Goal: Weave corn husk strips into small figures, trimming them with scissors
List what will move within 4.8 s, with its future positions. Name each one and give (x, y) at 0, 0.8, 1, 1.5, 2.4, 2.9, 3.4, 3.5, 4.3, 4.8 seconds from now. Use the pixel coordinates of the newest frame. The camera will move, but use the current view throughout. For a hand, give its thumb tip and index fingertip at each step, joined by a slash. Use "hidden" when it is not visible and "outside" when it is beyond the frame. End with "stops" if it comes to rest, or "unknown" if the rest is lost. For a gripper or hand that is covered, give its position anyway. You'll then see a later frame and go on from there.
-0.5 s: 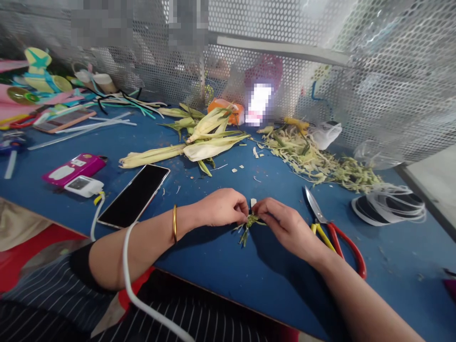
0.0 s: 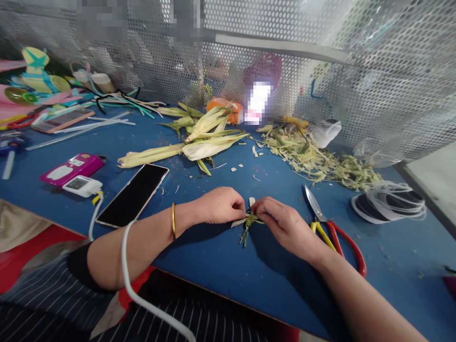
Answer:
left hand: (243, 216)/(241, 223) (253, 211)/(252, 214) (253, 209)/(252, 212) (257, 215)/(256, 216) (257, 219)/(256, 218) (259, 212)/(255, 213) (257, 211)/(252, 207) (257, 212)/(252, 208) (248, 203)/(254, 207) (251, 205)/(255, 207)
right hand: (262, 213)/(261, 223) (261, 212)/(262, 223) (261, 213)/(260, 224) (257, 211)/(260, 222) (255, 205)/(258, 213) (257, 214)/(256, 219) (256, 221)/(257, 227) (256, 220)/(258, 226) (262, 211)/(252, 206) (257, 208)/(254, 205)

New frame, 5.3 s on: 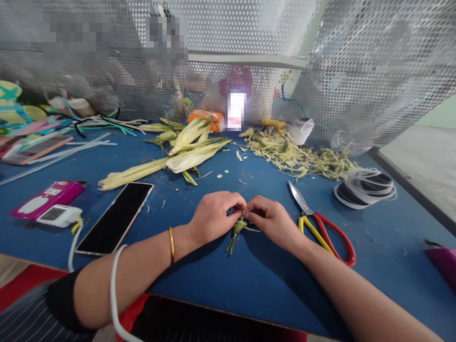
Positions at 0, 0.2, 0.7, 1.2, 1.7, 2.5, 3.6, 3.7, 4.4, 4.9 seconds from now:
left hand: (240, 210)/(243, 212) (240, 209)/(246, 213) (242, 211)/(244, 215) (233, 206)/(231, 212) (243, 205)/(238, 210) (241, 211)/(238, 215) (246, 222)/(243, 225) (247, 221)/(244, 225) (247, 212)/(244, 214) (247, 212)/(245, 215)
right hand: (246, 212)/(246, 218) (247, 213)/(248, 219) (256, 218)/(251, 224) (264, 217)/(261, 223) (247, 212)/(251, 216) (246, 213)/(247, 221) (243, 211)/(245, 215) (244, 208)/(243, 211) (245, 217)/(248, 222) (247, 216)/(247, 220)

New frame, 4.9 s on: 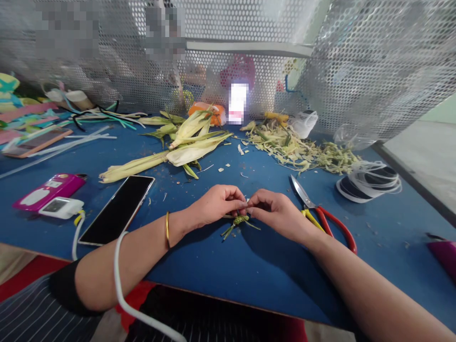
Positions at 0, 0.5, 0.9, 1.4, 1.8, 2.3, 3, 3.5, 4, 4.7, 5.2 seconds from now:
left hand: (248, 205)/(246, 208) (250, 201)/(244, 206) (249, 201)/(244, 206) (250, 206)/(244, 206) (249, 210)/(247, 211) (246, 209)/(247, 208) (247, 209)/(245, 212) (252, 203)/(245, 207) (247, 202)/(244, 204) (246, 203)/(244, 202) (237, 203)/(245, 204)
right hand: (249, 208)/(249, 213) (251, 205)/(250, 210) (252, 204)/(251, 209) (252, 203)/(250, 208) (248, 200)/(247, 201) (250, 195)/(253, 203) (249, 195)/(250, 204) (247, 197)/(251, 202) (248, 200)/(250, 208) (247, 208)/(249, 216) (249, 203)/(243, 198)

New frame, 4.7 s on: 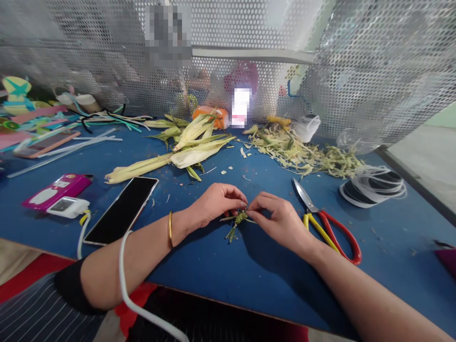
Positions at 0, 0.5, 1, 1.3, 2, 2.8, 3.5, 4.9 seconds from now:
small woven corn husk figure: (240, 218) (241, 219) (239, 219) (240, 220) (241, 220) (242, 214) (240, 212) (249, 196)
left hand: (248, 205)/(247, 205) (240, 205)/(248, 207) (242, 202)/(244, 206) (243, 203)/(247, 206) (244, 203)/(248, 207) (239, 194)/(237, 199) (244, 192)/(243, 197) (258, 202)/(258, 202)
right hand: (250, 211)/(251, 219) (252, 206)/(246, 201) (253, 207)/(244, 204) (250, 207)/(247, 210) (250, 207)/(250, 211) (267, 220)/(265, 229) (248, 207)/(254, 214) (253, 194)/(255, 200)

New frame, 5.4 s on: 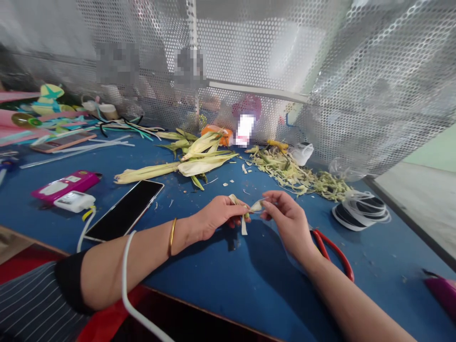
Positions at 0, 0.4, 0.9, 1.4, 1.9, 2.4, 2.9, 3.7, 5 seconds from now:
small woven corn husk figure: (245, 210) (244, 211) (245, 214) (246, 211) (244, 214) (242, 210) (235, 204) (226, 186) (224, 185)
scissors with red and yellow handles: (313, 234) (313, 234) (313, 234) (313, 234) (313, 234) (313, 234) (305, 240) (304, 220) (270, 223)
left hand: (253, 210)/(250, 215) (253, 217)/(250, 216) (251, 225)/(248, 215) (252, 212)/(249, 212) (254, 218)/(247, 216) (250, 209)/(246, 213) (241, 205)/(240, 206) (229, 187)/(229, 190) (228, 185)/(227, 187)
right hand: (262, 201)/(262, 197) (254, 213)/(245, 212) (253, 215)/(253, 223) (256, 210)/(258, 217) (255, 214)/(254, 221) (257, 211)/(258, 215) (276, 202)/(276, 201) (295, 231)/(297, 212) (261, 233)/(259, 221)

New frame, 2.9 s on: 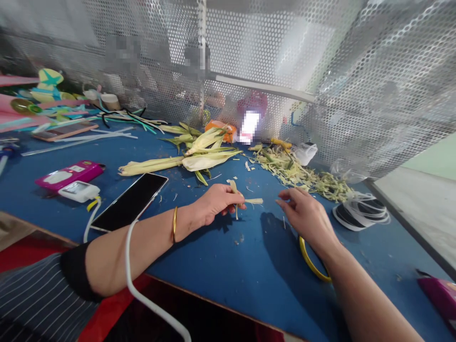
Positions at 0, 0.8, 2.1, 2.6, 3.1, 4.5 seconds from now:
small woven corn husk figure: (239, 199) (231, 182) (229, 180) (232, 184) (233, 184) (235, 188)
scissors with red and yellow handles: (305, 237) (304, 218) (271, 220) (268, 227) (274, 233) (257, 228)
left hand: (245, 201)/(244, 202) (234, 183)/(233, 186) (233, 180)/(232, 183) (237, 184)/(236, 189) (236, 184)/(234, 188) (239, 188)/(240, 192)
right hand: (280, 199)/(279, 199) (297, 228)/(299, 210) (266, 229)/(262, 217) (271, 238)/(257, 223) (275, 245)/(263, 229) (246, 231)/(249, 224)

